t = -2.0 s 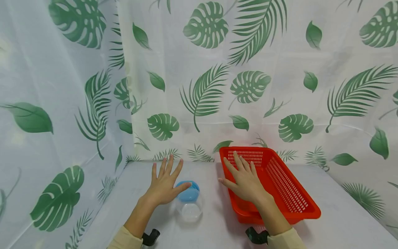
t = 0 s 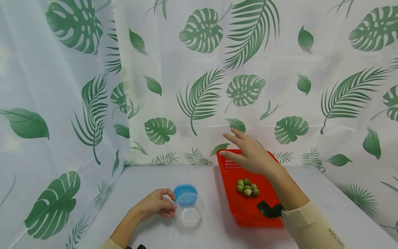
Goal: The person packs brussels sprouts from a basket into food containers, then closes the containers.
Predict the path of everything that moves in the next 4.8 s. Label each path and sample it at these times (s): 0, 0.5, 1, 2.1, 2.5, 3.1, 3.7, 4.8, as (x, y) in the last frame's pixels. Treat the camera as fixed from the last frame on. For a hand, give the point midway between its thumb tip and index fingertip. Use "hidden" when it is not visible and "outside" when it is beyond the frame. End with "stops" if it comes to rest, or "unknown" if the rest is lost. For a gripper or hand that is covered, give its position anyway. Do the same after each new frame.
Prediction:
right hand: (230, 144) (235, 144) (236, 148) (243, 166) (245, 171) (249, 178) (250, 181) (250, 176)

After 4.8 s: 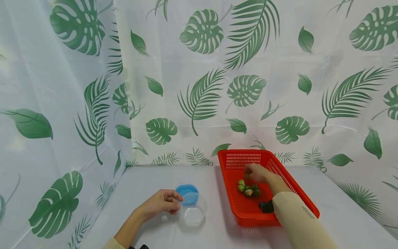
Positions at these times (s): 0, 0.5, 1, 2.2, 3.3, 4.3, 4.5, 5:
green brussels sprout: (248, 176) (244, 168) (241, 157) (219, 154) (209, 169) (197, 180) (194, 182) (191, 189)
right hand: (251, 176) (248, 168) (245, 156) (225, 154) (214, 169) (202, 180) (201, 183) (197, 189)

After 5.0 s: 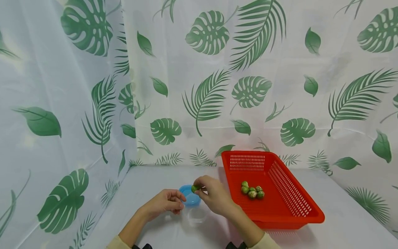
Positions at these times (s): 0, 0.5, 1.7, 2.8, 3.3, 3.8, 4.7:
green brussels sprout: (195, 189) (192, 195) (191, 200) (190, 206) (191, 208) (192, 209) (195, 209)
right hand: (201, 189) (198, 195) (197, 201) (196, 207) (196, 208) (197, 209) (198, 205)

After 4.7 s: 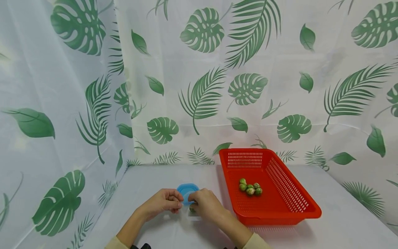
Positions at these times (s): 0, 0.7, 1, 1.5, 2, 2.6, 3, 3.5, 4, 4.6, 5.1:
right hand: (196, 204) (195, 198) (196, 195) (200, 187) (209, 176) (217, 162) (222, 159) (227, 156) (232, 156) (238, 157) (241, 162)

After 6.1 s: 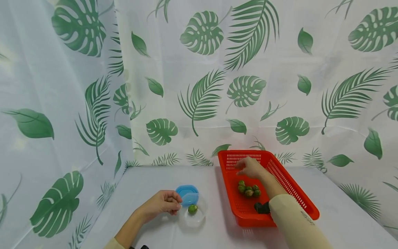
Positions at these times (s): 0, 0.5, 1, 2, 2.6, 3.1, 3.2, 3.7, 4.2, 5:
green brussels sprout: (241, 183) (241, 183) (241, 183) (241, 183) (241, 182) (240, 181) (240, 181) (239, 179) (236, 173) (236, 157)
right hand: (242, 170) (245, 177) (245, 181) (246, 183) (246, 183) (245, 181) (245, 181) (243, 179) (240, 173) (241, 156)

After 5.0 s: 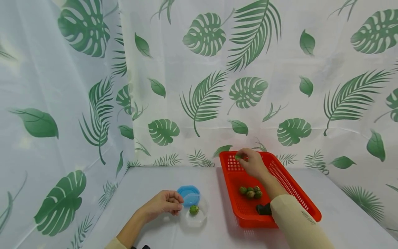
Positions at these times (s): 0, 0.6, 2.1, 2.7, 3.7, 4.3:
green brussels sprout: (238, 158) (232, 149) (208, 151) (203, 155) (199, 163) (202, 168)
right hand: (242, 157) (237, 148) (215, 152) (210, 156) (206, 163) (209, 166)

